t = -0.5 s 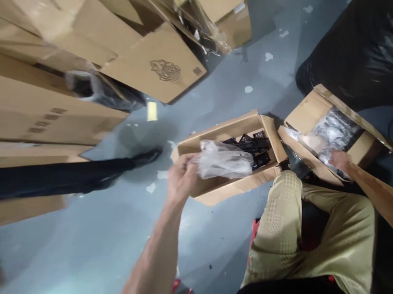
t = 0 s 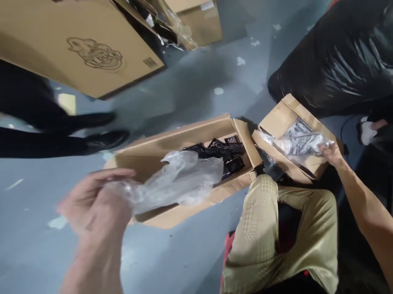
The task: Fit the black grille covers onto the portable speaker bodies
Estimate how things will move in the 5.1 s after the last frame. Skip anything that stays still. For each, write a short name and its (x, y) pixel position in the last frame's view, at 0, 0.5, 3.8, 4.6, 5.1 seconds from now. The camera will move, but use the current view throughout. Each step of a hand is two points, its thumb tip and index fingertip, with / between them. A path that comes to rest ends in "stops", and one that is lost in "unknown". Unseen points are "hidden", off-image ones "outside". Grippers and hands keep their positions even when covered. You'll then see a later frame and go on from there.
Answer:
bunch of clear plastic bags: (178, 181) (197, 196) (212, 210) hidden hidden
black grille cover in plastic wrap: (269, 151) (227, 165) (227, 160) hidden hidden
left hand: (142, 181)/(151, 170) (212, 166)/(203, 159) (216, 184)/(212, 185) unknown

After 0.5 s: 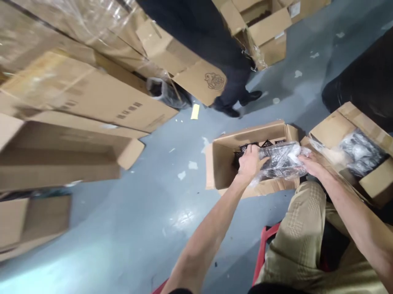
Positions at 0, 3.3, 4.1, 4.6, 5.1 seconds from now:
bunch of clear plastic bags: (256, 179) (265, 193) hidden hidden (248, 207)
black grille cover in plastic wrap: hidden hidden (353, 143) (348, 148) (271, 166)
left hand: (268, 158)/(263, 152) (270, 174)/(266, 174) unknown

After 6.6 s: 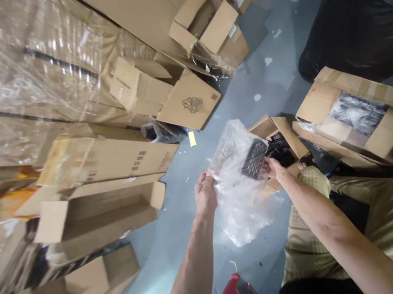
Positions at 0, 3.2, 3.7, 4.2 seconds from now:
bunch of clear plastic bags: (243, 208) (249, 191) hidden hidden
black grille cover in plastic wrap: hidden hidden (252, 151) (261, 143)
left hand: (212, 172)/(213, 175) (254, 182)/(251, 190) unknown
right hand: (261, 155)/(261, 160) (260, 162)/(264, 164) (263, 171)/(266, 169) (266, 171)/(264, 166)

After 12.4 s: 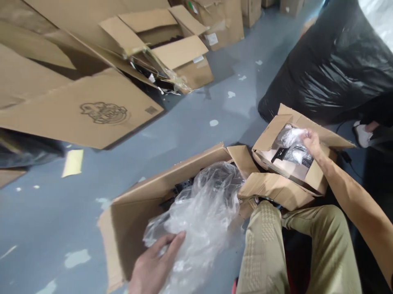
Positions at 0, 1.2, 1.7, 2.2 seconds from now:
bunch of clear plastic bags: (193, 227) (177, 262) (130, 293) outside
black perforated grille cover: (294, 140) hidden (228, 188) (122, 254)
left hand: (183, 230)/(177, 244) (157, 251)/(155, 258) outside outside
right hand: (301, 135)/(297, 132) (254, 195)/(247, 192) (238, 186)/(231, 178) (144, 236)/(140, 229)

